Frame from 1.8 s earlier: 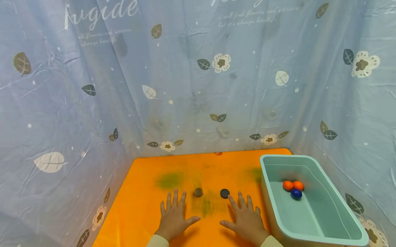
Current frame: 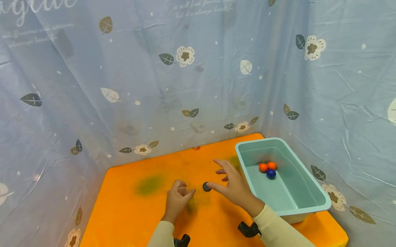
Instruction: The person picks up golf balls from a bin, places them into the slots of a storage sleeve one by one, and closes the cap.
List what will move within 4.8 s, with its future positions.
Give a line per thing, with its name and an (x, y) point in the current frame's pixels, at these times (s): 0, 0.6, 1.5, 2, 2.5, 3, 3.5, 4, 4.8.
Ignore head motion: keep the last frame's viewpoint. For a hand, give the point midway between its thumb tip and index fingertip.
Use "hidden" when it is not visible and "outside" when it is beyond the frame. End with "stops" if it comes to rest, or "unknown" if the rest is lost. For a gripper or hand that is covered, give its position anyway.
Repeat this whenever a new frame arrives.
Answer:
clear plastic storage sleeve: (183, 189) (190, 194) (188, 196) (188, 198) (187, 199) (188, 198) (190, 197) (192, 195) (195, 199)
orange golf ball: (263, 167) (263, 167) (263, 167) (256, 166) (257, 164) (256, 151) (248, 141) (231, 149) (206, 183)
left hand: (192, 189) (199, 195) (198, 199) (197, 202) (195, 203) (197, 202) (199, 201) (201, 200) (203, 205)
right hand: (211, 172) (248, 137) (261, 163) (259, 172) (258, 170) (253, 152) (246, 138) (229, 149) (204, 184)

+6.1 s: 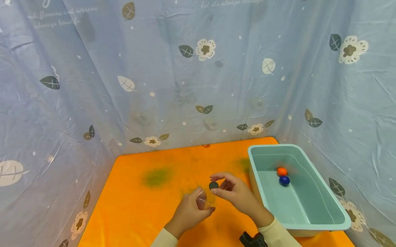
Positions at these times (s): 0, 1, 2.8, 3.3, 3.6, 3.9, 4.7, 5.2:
clear plastic storage sleeve: (204, 200) (202, 203) (197, 206) stops
orange golf ball: (282, 172) (282, 172) (270, 172) (270, 172) (271, 169) (274, 164) (266, 142) (248, 149)
left hand: (212, 208) (210, 209) (206, 213) stops
right hand: (213, 186) (267, 142) (269, 178) (269, 177) (271, 173) (273, 166) (264, 141) (247, 148)

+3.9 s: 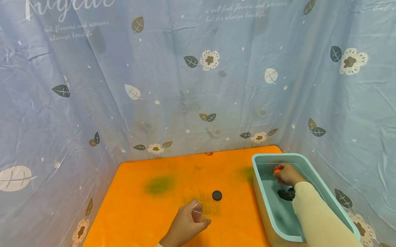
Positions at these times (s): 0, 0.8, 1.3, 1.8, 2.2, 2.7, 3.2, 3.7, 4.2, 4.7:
orange golf ball: (277, 172) (270, 149) (252, 155) (229, 175) (214, 192) (209, 204) (200, 219) stops
right hand: (277, 174) (268, 148) (251, 155) (228, 175) (211, 194) (206, 206) (207, 208) (208, 205) (223, 179) (256, 151)

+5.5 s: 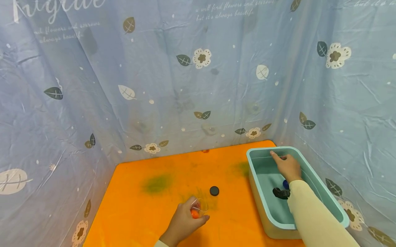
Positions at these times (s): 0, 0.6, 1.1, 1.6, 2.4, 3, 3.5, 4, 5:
blue golf ball: (286, 184) hidden hidden hidden (270, 161) (266, 147) (254, 145) (230, 161) (205, 199)
right hand: (280, 157) (277, 169) unknown

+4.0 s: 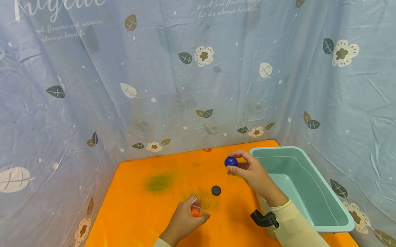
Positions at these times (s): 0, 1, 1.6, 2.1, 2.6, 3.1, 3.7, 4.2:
blue golf ball: (231, 163) (206, 200) (200, 208) stops
right hand: (229, 163) (202, 202) (201, 202) (203, 188) (210, 181) (214, 189) stops

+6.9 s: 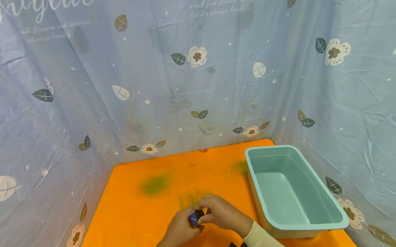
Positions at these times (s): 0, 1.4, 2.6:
clear plastic storage sleeve: (195, 220) (199, 206) hidden
black round cap: (199, 214) (199, 199) hidden
left hand: (203, 223) (209, 205) unknown
right hand: (198, 221) (218, 218) unknown

